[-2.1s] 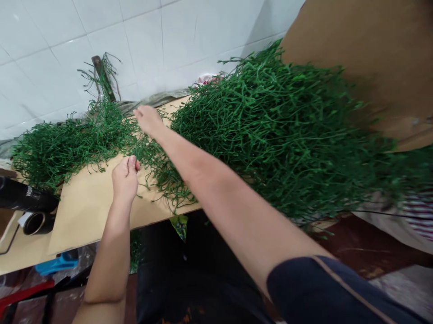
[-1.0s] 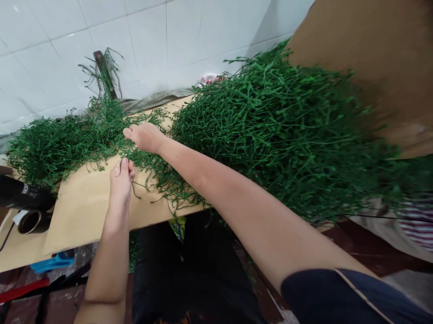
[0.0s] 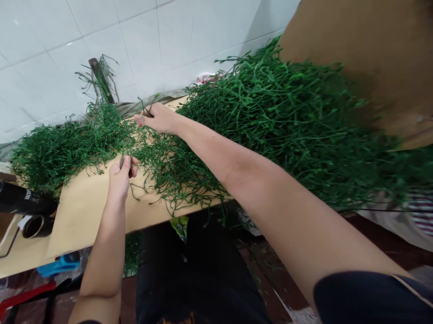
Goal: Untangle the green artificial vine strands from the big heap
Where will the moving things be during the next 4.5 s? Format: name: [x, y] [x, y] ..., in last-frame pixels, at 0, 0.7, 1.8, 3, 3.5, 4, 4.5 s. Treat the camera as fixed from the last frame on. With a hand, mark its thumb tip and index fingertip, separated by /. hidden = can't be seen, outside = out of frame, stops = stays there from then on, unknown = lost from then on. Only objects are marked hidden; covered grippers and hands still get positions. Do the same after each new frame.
thin green vine strand: hidden hidden [140, 125] [131, 133] [119, 139] [111, 155] [114, 173]
left hand: [131, 152]/[135, 163] [123, 158]/[125, 163] [148, 160]/[135, 149] [136, 141]/[136, 143] [126, 139]/[114, 139] [109, 142]/[112, 153] [121, 160]/[118, 173]
right hand: [132, 118]/[141, 127] [118, 138]/[128, 148] [136, 120]/[142, 130] [125, 122]/[134, 126] [119, 135]/[132, 139] [107, 130]/[120, 148] [128, 116]/[141, 124]

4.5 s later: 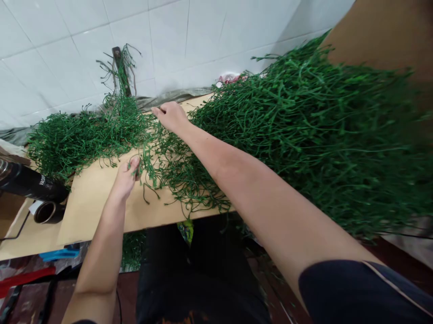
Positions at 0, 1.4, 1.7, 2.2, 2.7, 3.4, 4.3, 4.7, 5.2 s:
looped green vine strand: hidden hidden hidden [153, 92] [153, 106] [155, 129] [162, 106] [194, 87] [160, 104]
thin green vine strand: hidden hidden hidden hidden [146, 133] [138, 151] hidden hidden hidden
left hand: [141, 152]/[135, 166] [143, 155]/[140, 168] [139, 159]/[138, 176] [149, 157]/[143, 151] [151, 141]/[146, 132] [140, 138]/[141, 144] [163, 137]/[152, 129] [161, 157]/[162, 166] [161, 141]/[159, 148]
right hand: [151, 106]/[163, 116] [148, 137]/[143, 135] [149, 124]/[144, 123] [156, 126]/[156, 112] [148, 138]/[150, 135] [144, 138]/[149, 143] [151, 119]/[163, 126] [180, 96]/[181, 108] [153, 117]/[163, 124]

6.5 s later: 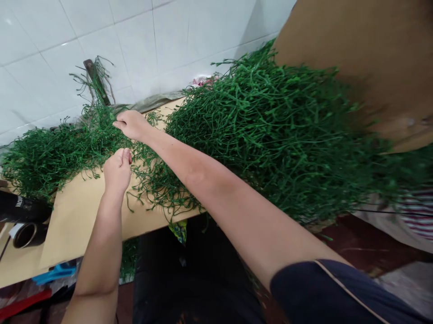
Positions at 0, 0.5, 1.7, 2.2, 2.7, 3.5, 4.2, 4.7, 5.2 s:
looped green vine strand: [147, 97] [169, 86] hidden [161, 126] [182, 91] [170, 104] [173, 85] [196, 76] [216, 69]
left hand: [127, 150]/[129, 165] [131, 169]/[129, 187] [118, 128]/[122, 148] [142, 148]/[138, 165] [138, 152]/[137, 169] [151, 146]/[151, 158] [156, 147]/[146, 136] [164, 150]/[162, 169] [141, 167]/[141, 187]
right hand: [114, 123]/[124, 128] [155, 98]/[157, 107] [142, 145]/[150, 157] [146, 136]/[157, 147] [163, 103]/[167, 119] [149, 124]/[157, 137] [140, 94]/[146, 116] unknown

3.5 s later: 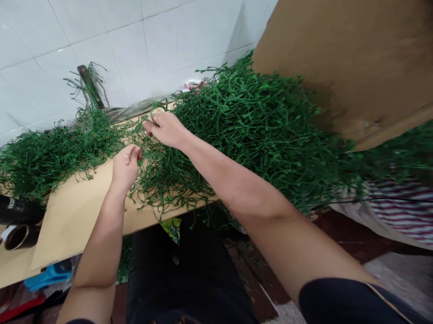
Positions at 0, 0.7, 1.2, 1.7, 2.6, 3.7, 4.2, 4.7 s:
looped green vine strand: [157, 108] [157, 91] [179, 83] [198, 76] [166, 86] [190, 137] [183, 143] [221, 157]
thin green vine strand: hidden hidden hidden hidden [153, 131] [113, 156] hidden hidden
left hand: [140, 146]/[141, 159] [144, 148]/[136, 137] [152, 150]/[151, 168] [130, 166]/[131, 185] [153, 138]/[154, 158] [116, 145]/[117, 153] [158, 140]/[154, 153] [108, 132]/[111, 145]
right hand: [138, 126]/[146, 138] [128, 99]/[134, 118] unknown

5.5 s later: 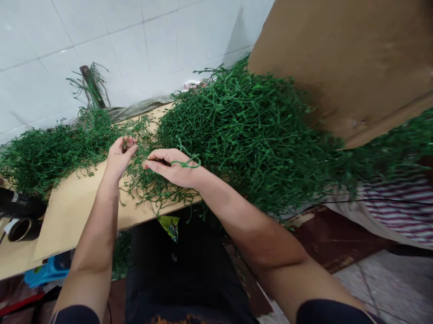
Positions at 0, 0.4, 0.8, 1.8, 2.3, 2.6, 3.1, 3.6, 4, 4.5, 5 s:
looped green vine strand: [184, 164] [184, 160] [172, 153] [166, 173] [106, 261] hidden hidden hidden hidden hidden hidden
branched green vine strand: hidden hidden hidden hidden hidden hidden hidden [164, 116] [159, 115] [155, 133] [162, 133]
left hand: [137, 147]/[133, 143] [134, 149]/[131, 144] [140, 148]/[136, 148] [137, 155]/[133, 155] [121, 161]/[124, 160] [122, 168]/[125, 168] [137, 177]/[131, 161] [147, 166]/[145, 159] [159, 143]/[149, 124] [139, 136]/[144, 131] [153, 131]/[149, 133]
right hand: [146, 164]/[150, 171] [148, 158]/[151, 161] [139, 150]/[148, 154] [131, 176]/[135, 181] [112, 248]/[112, 252] [104, 258]/[102, 262] [149, 161]/[156, 153] [171, 104]/[169, 105] [162, 105]/[169, 111] [194, 138]/[182, 130] [173, 123]/[185, 132]

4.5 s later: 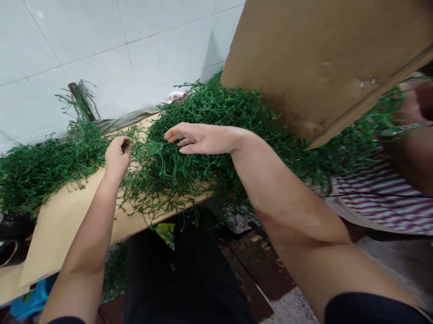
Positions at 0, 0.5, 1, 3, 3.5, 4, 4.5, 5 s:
branched green vine strand: [143, 144] [149, 144] [155, 134] hidden hidden hidden hidden hidden
left hand: [128, 148]/[132, 143] [140, 143]/[137, 145] [136, 142]/[134, 135] unknown
right hand: [178, 148]/[166, 142] [158, 135]/[169, 143] [171, 123]/[178, 127] [148, 159]/[160, 166] [158, 142]/[160, 150] [160, 140]/[168, 153] [157, 130]/[162, 139] [172, 108]/[171, 114]

